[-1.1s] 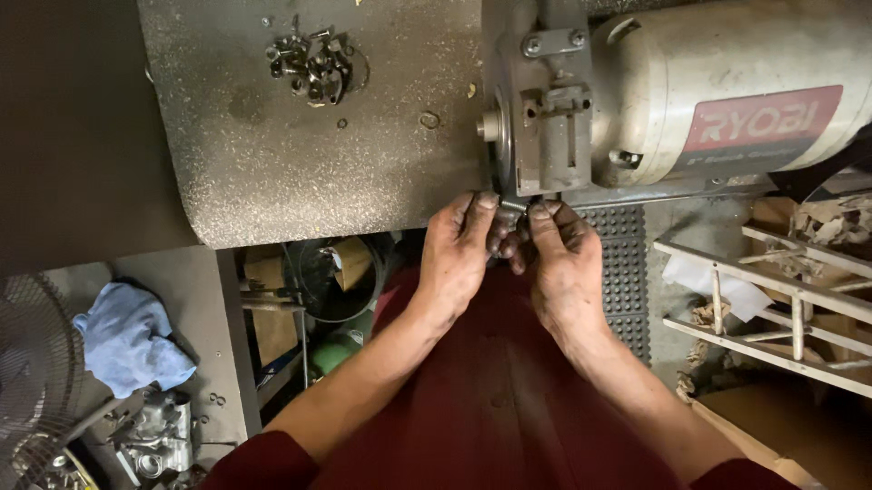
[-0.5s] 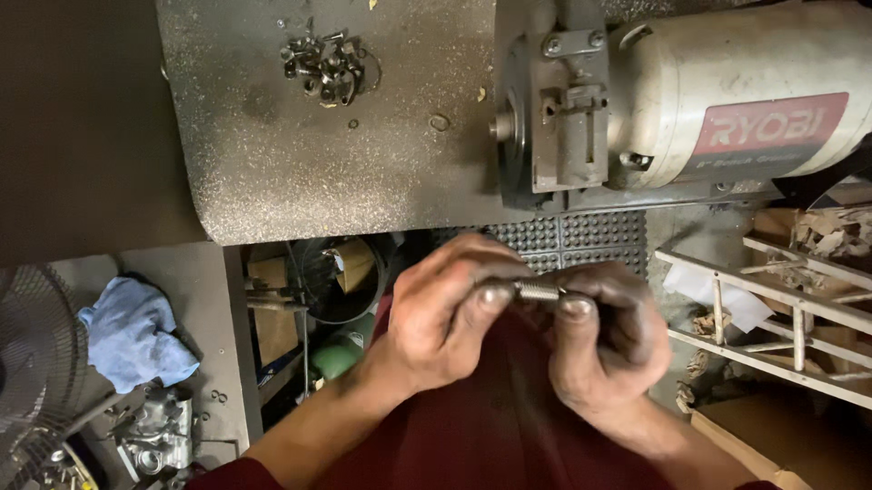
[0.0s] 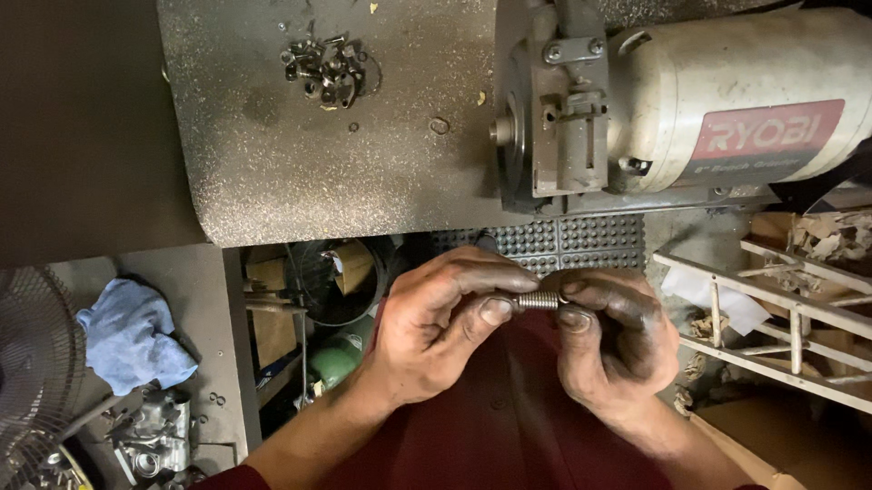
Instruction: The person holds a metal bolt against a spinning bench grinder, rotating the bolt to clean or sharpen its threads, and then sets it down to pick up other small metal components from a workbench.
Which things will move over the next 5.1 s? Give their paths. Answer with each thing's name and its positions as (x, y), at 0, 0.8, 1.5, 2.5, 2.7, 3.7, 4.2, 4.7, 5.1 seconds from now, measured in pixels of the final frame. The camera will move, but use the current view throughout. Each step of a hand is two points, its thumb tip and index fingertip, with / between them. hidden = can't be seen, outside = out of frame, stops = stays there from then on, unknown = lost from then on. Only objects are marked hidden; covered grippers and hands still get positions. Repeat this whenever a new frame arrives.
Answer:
small metal coil spring: (538, 301) (342, 194) (213, 117) outside outside hidden hidden hidden hidden
round metal bushing: hidden hidden hidden hidden hidden (305, 87) (305, 87) (263, 86) (264, 90)
left hand: (504, 306)/(526, 281) (303, 184)/(315, 173) (165, 111)/(160, 97) outside outside (280, 99)/(279, 74) (300, 99)/(291, 80) (237, 90)/(253, 84) (256, 91)/(274, 95)
right hand: (576, 311)/(580, 295) (355, 201)/(360, 209) (246, 130)/(263, 124) (288, 37)/(297, 49) (293, 81)/(297, 90) (338, 108)/(361, 92) (337, 130)/(357, 116) (282, 105)/(302, 100) (237, 95)/(246, 61)

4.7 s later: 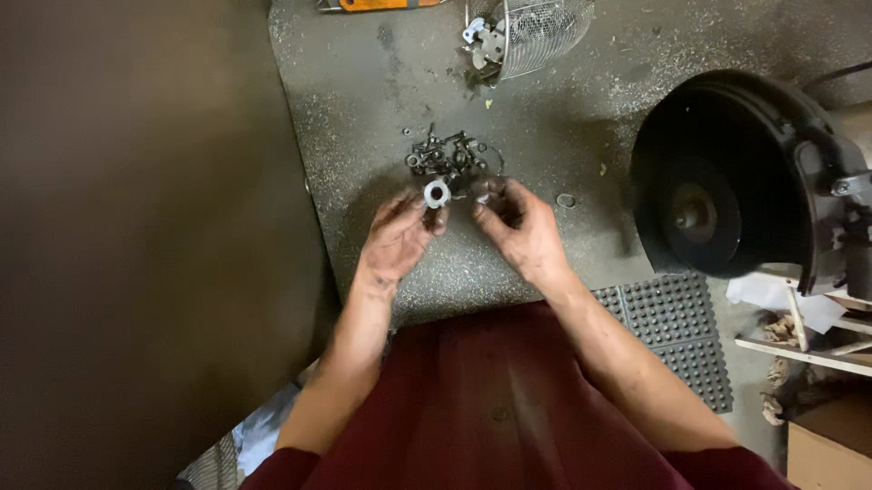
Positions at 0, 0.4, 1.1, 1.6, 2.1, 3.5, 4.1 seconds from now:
round metal bushing: (436, 195) (455, 203) (479, 186) (463, 76) hidden hidden hidden
small flat metal bracket: hidden hidden hidden hidden hidden (534, 229) (711, 297)
left hand: (421, 203)/(432, 195) (440, 203)/(452, 202) (464, 195)/(470, 189) (461, 65)/(466, 74) (502, 62)/(505, 50) (521, 237)/(523, 228) (706, 308)/(698, 306)
right hand: (468, 213)/(478, 203) (460, 219)/(468, 190) (494, 188)/(491, 191) (511, 176)/(512, 175) (521, 198)/(522, 189) (550, 239)/(545, 232) (715, 315)/(710, 308)

